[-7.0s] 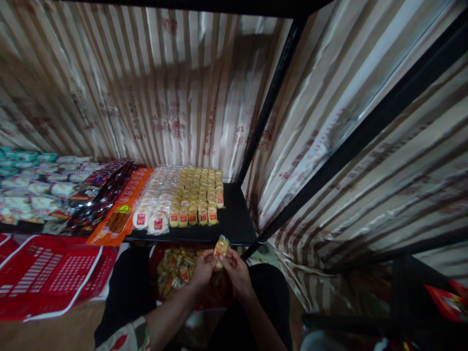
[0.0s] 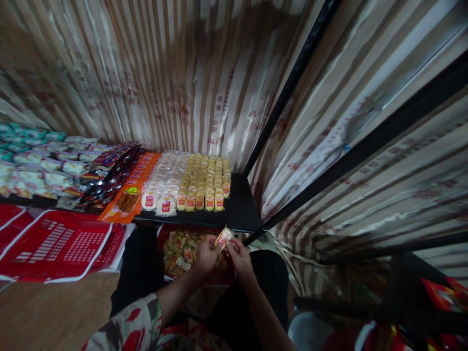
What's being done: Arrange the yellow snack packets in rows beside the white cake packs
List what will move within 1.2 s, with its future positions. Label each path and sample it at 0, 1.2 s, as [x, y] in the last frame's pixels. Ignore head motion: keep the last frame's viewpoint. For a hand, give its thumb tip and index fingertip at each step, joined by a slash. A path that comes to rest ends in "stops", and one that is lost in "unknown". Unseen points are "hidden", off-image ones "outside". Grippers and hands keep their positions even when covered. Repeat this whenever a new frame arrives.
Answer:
yellow snack packet with red label: [223, 239] [229, 194]
left hand: [220, 245]/[219, 242] [230, 212]/[231, 206]
right hand: [227, 242]/[227, 239] [233, 197]/[233, 192]

